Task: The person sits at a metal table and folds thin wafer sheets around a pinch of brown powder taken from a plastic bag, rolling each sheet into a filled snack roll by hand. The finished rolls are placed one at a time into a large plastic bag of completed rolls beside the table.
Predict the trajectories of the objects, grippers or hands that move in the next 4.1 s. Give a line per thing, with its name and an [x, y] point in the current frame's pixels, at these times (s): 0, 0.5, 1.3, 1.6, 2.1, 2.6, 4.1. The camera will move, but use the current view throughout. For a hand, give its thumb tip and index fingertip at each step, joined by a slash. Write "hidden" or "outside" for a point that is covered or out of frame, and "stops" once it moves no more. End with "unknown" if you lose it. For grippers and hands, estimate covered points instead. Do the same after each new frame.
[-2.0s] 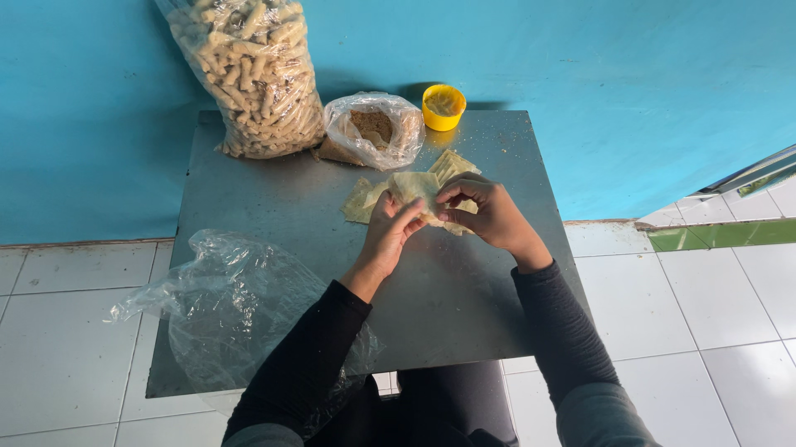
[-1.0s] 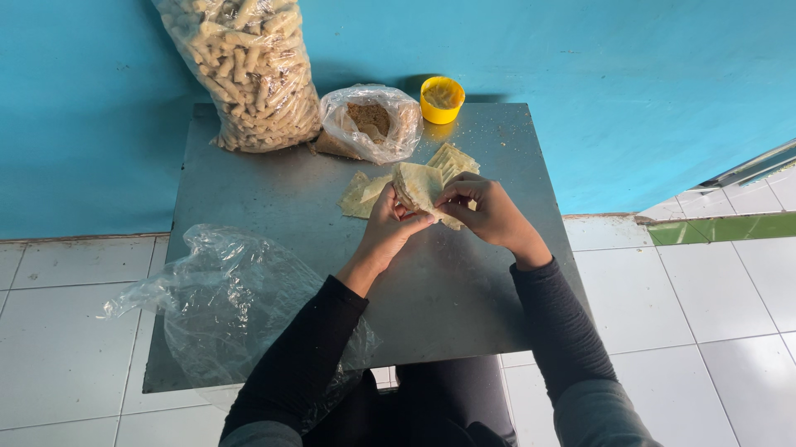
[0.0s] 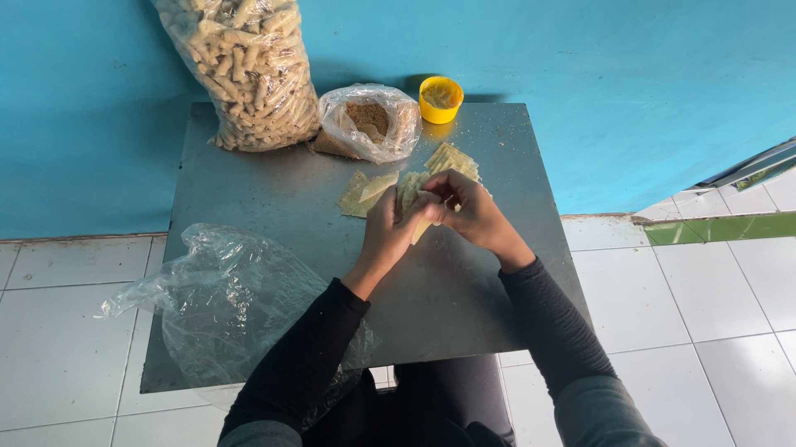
stack of thin wafer sheets: [413, 201] [413, 198] [414, 197] [305, 155] [386, 171] [409, 184] [400, 185]
thin wafer sheet: hidden [457, 170] [472, 184] [472, 181] hidden hidden hidden
left hand: [425, 202]/[416, 202] [407, 189]/[409, 192] [404, 186]/[407, 186] [297, 164]/[286, 151] [367, 174]/[372, 161] [413, 190]/[416, 183] [398, 188]/[388, 180]
right hand: [428, 207]/[427, 189] [475, 167]/[469, 165] [489, 168]/[475, 169] [486, 169]/[479, 169] [432, 205]/[447, 168] [426, 210]/[437, 191] [472, 224]/[466, 215]

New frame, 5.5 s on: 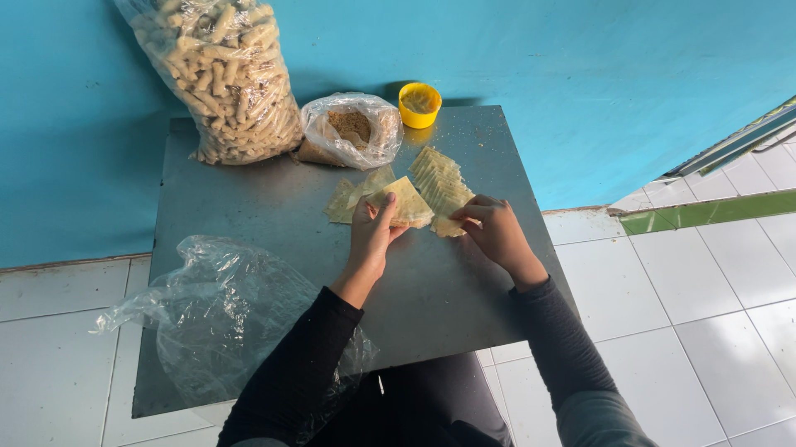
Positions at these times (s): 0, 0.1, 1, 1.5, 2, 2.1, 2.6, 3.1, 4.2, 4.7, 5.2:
stack of thin wafer sheets: [402, 204] [403, 203] [431, 216] [428, 214] [430, 211] [430, 210] [428, 215] [398, 204] [258, 196] stops
thin wafer sheet: hidden hidden hidden hidden hidden hidden hidden [442, 205] [441, 234] [430, 228] [439, 215]
left hand: [393, 195]/[391, 195] [394, 195]/[392, 195] [419, 216]/[425, 217] [424, 218]/[422, 218] [429, 221]/[427, 218] [428, 220]/[426, 215] [435, 226]/[425, 217] [387, 194]/[384, 190] [443, 227]/[437, 216] [424, 215]/[423, 216] [404, 204]/[411, 205]
right hand: [462, 224]/[454, 216] [461, 225]/[454, 217] [440, 227]/[443, 217] [444, 221]/[444, 212] [445, 224]/[442, 216] [445, 223]/[442, 216] [448, 219]/[443, 218] [469, 200]/[462, 200] [452, 216]/[452, 212] [446, 222]/[440, 211] [462, 207]/[454, 203]

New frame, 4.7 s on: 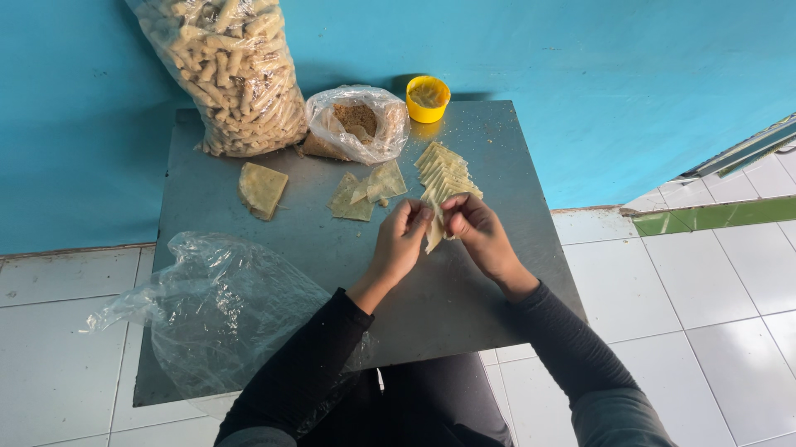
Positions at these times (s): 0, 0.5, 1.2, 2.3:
thin wafer sheet: [435, 225] [446, 212] [455, 220] hidden
thin wafer sheet: hidden [428, 213] [402, 200] [464, 234]
left hand: [429, 212]/[429, 212] [410, 200]/[417, 201] [395, 194]/[383, 188] [453, 240]/[439, 245]
right hand: [452, 219]/[447, 208] [469, 205]/[461, 200] [461, 232]/[458, 225] [468, 226]/[472, 213]

